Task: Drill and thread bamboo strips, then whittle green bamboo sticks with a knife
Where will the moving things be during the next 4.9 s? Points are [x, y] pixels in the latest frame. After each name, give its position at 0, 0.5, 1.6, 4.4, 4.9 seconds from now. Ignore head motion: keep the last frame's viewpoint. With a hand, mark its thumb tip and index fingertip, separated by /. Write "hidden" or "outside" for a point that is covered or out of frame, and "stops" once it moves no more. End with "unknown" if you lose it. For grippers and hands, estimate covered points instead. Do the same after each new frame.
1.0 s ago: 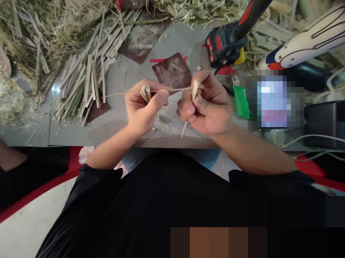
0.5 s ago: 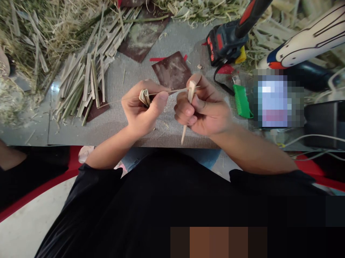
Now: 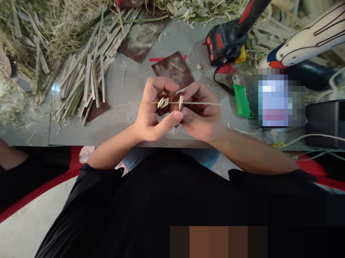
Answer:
bundle of pale bamboo strips: [163, 104] [175, 107] [179, 94] [191, 80] [186, 95]
thin bamboo skewer: [172, 103] [177, 108] [186, 90] [206, 70] [209, 64]
left hand: [181, 118]/[178, 93] [169, 128]/[181, 104] [172, 107]/[184, 101] [186, 95]/[185, 102] [191, 109]/[188, 107]
right hand: [178, 110]/[182, 107] [169, 117]/[180, 114] [186, 96]/[181, 92] [194, 78]/[184, 96] [189, 84]/[183, 92]

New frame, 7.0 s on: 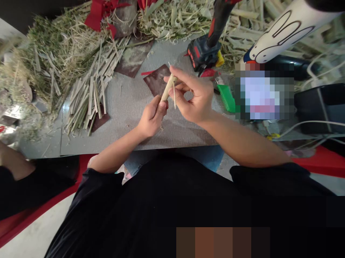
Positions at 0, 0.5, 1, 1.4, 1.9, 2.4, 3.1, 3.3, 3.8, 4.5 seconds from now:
bundle of pale bamboo strips: [167, 90] [167, 89] [168, 89] [171, 90] [170, 78] [156, 77] [158, 72] [158, 71] [157, 76] [152, 82]
thin bamboo skewer: [173, 85] [173, 85] [175, 84] [177, 82] [201, 53] [191, 53] [195, 47] [196, 46] [193, 51] [184, 64]
right hand: [169, 92]/[166, 69] [165, 103]/[167, 73] [174, 88]/[171, 73] [178, 82]/[170, 79] [192, 57]/[189, 59] [182, 70]/[182, 67] [187, 64]/[185, 63] [187, 63]/[186, 63] [185, 67]/[182, 67] [180, 75]/[177, 76]

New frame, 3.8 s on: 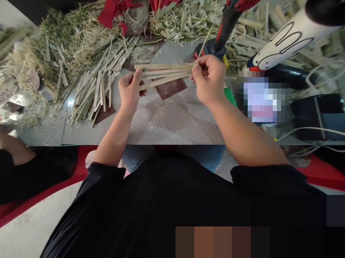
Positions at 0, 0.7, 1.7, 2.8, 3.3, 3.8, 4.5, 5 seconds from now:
bundle of pale bamboo strips: [164, 73] [159, 78] [153, 86] [127, 50] outside [144, 15] stops
thin bamboo skewer: [201, 52] [192, 63] [178, 73] hidden hidden hidden hidden hidden
green bamboo stick: hidden hidden hidden hidden hidden hidden [115, 56] [107, 58]
left hand: [138, 62]/[139, 82] [129, 64]/[135, 84] [114, 67]/[126, 90] [127, 61]/[124, 72] [144, 7]/[142, 16] [107, 44]/[102, 47] [112, 74]/[110, 71] unknown
right hand: [192, 67]/[189, 67] [187, 73]/[184, 75] [175, 85]/[173, 84] [179, 72]/[175, 79] [162, 100]/[161, 101] [175, 94]/[168, 93] [175, 88]/[171, 89] [172, 88]/[170, 90]

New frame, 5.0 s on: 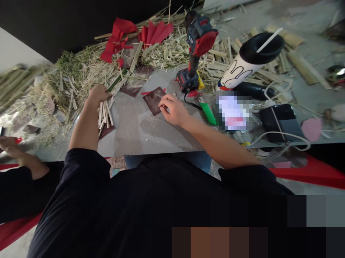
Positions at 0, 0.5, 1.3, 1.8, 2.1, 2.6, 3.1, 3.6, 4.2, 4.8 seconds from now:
green bamboo stick: [109, 86] [101, 89] [151, 120] [154, 117] [153, 119] [150, 122] [154, 114] [140, 124] [140, 128] [148, 132]
green utility knife: [208, 113] [208, 113] [208, 113] [208, 113] [208, 113] [208, 113] [208, 113] [208, 113] [205, 110] [173, 131]
right hand: [161, 107]/[159, 109] [160, 109]/[159, 110] [158, 103]/[163, 108] [160, 102]/[165, 102] [160, 100]/[165, 106] [159, 100]/[162, 107] [170, 92]/[172, 100] [163, 121]/[163, 122] [199, 114]/[203, 104] [176, 137]/[167, 126]

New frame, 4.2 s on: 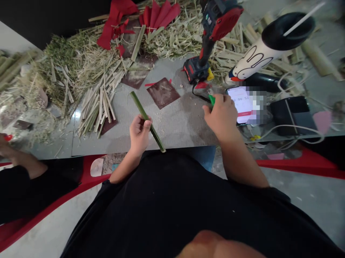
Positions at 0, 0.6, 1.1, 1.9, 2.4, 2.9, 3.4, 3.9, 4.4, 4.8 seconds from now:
green bamboo stick: [148, 122] [158, 127] [159, 130] [161, 132] [162, 130] [165, 133] [158, 133] [128, 128] [121, 128] [131, 121]
green utility knife: [214, 102] [184, 125] [183, 129] [184, 130] [183, 135] [182, 135] [175, 124] [143, 106] [152, 83] [163, 85]
narrow bamboo sliver: hidden hidden hidden hidden hidden hidden hidden hidden [154, 91] [150, 104]
left hand: [149, 118]/[149, 121] [159, 123]/[160, 127] [161, 127]/[160, 131] [166, 130]/[160, 133] [165, 131]/[159, 133] [167, 133]/[160, 135] [159, 128]/[157, 135] [129, 119]/[128, 128] [119, 116]/[121, 127] [131, 115]/[132, 123]
right hand: [206, 108]/[212, 96] [186, 131]/[177, 120] [185, 133]/[175, 124] [188, 135]/[177, 127] [186, 137]/[177, 131] [180, 137]/[175, 130] [168, 127]/[172, 123] [137, 106]/[143, 102] [141, 85]/[147, 86] [158, 90]/[159, 85]

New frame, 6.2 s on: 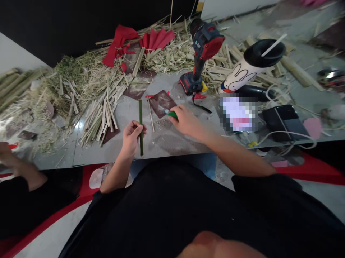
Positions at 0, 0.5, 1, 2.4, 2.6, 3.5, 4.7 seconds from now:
green bamboo stick: [141, 128] [161, 127] [147, 123] [121, 122] [148, 139] [157, 138] [132, 108]
green utility knife: [173, 115] [183, 102] [181, 107] [203, 87] [202, 88] [196, 91] [206, 102]
dark red sandpaper square: [162, 103] [162, 103] [162, 103] [182, 82] [181, 83] [177, 87] [171, 118]
left hand: [144, 124]/[138, 128] [168, 119]/[162, 121] [157, 118]/[150, 119] [127, 119]/[127, 113] [150, 138]/[149, 139] [165, 135]/[166, 138] [134, 93]/[130, 101]
right hand: [170, 117]/[169, 114] [166, 104]/[172, 108] [172, 109]/[175, 107] [193, 91]/[194, 86] unknown

